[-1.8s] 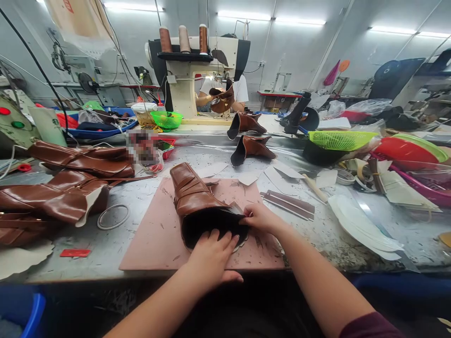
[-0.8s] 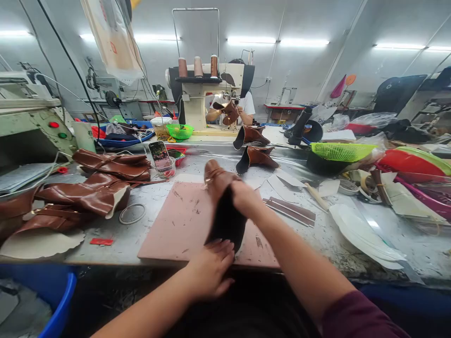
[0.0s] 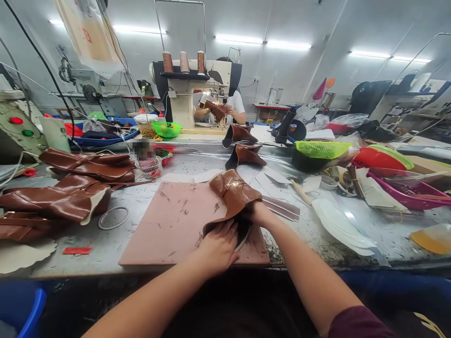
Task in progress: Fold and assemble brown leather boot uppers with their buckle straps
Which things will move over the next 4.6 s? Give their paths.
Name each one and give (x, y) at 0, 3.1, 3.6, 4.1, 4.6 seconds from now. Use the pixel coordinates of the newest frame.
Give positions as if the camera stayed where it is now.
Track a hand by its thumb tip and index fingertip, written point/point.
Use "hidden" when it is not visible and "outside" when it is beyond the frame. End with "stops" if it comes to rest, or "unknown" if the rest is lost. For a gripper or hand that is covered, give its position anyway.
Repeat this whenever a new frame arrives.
brown boot upper with black lining: (234, 205) (219, 206) (215, 214) stops
left hand: (236, 254)/(235, 233) (210, 233)/(216, 227) (185, 261)/(188, 252) (182, 247)/(186, 248) (176, 297)/(188, 259)

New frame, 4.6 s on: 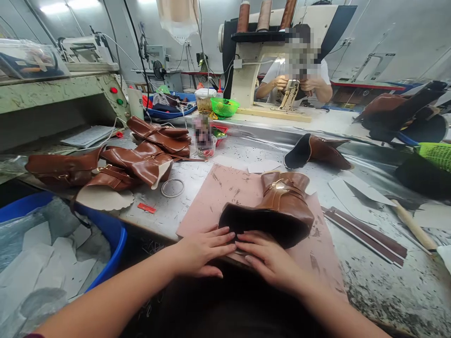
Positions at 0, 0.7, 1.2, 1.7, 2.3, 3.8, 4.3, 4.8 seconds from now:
brown boot upper with black lining: (273, 214) (266, 223) (267, 235) (239, 220) (244, 212) (244, 208) (237, 200) (249, 215)
left hand: (222, 277)/(237, 247) (244, 213)/(241, 209) (230, 212)/(239, 208) unknown
right hand: (250, 256)/(235, 245) (267, 188)/(271, 191) (269, 190)/(253, 183) (223, 256)/(221, 230) (286, 262)/(263, 245) (284, 283)/(267, 264) (282, 235)/(291, 227) (297, 225)/(299, 229)

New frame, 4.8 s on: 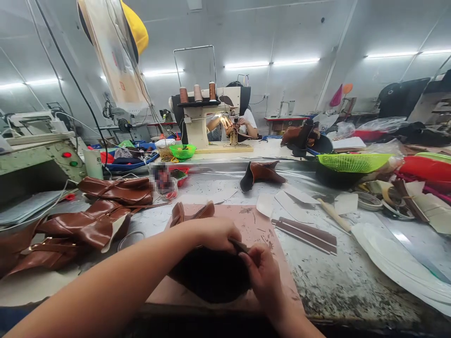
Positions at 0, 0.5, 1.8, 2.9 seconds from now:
left hand: (231, 253)/(234, 254) (238, 241)/(230, 249) (234, 259)/(239, 263) (241, 257)/(243, 265)
right hand: (246, 252)/(249, 255) (243, 257)/(245, 248) (248, 262)/(251, 269) (257, 264)/(246, 263)

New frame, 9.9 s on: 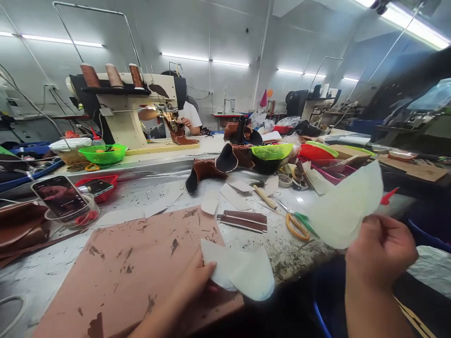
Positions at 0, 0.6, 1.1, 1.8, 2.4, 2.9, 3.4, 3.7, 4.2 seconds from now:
white half-moon stiffener piece: (229, 266) (224, 259) (211, 250) (201, 275) (192, 286) (198, 264) (195, 257) (187, 280) (187, 280)
white half-moon stiffener piece: (255, 277) (228, 261) (217, 251) (221, 264) (252, 257) (268, 254) (285, 264) stops
white half-moon stiffener piece: (347, 207) (308, 226) stops
left hand: (214, 262)/(214, 252) (214, 255)/(214, 251) (202, 249)/(201, 244) (212, 294)/(207, 302) (190, 266)/(195, 283) (186, 250)/(193, 254) outside unknown
right hand: (368, 213)/(362, 205) (249, 277)/(238, 266) (315, 223)/(310, 216) unknown

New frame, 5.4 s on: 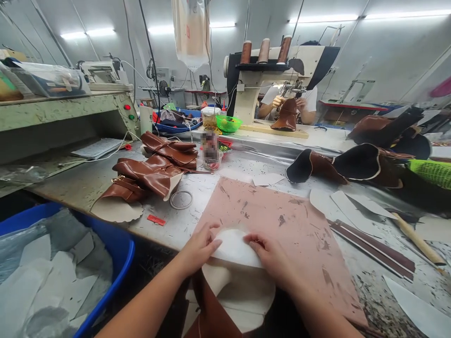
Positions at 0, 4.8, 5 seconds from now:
brown boot upper with gold buckle strap: (229, 291) (238, 226) (242, 222)
right hand: (249, 244)/(243, 243) (241, 173)/(243, 172) (273, 171)/(276, 169)

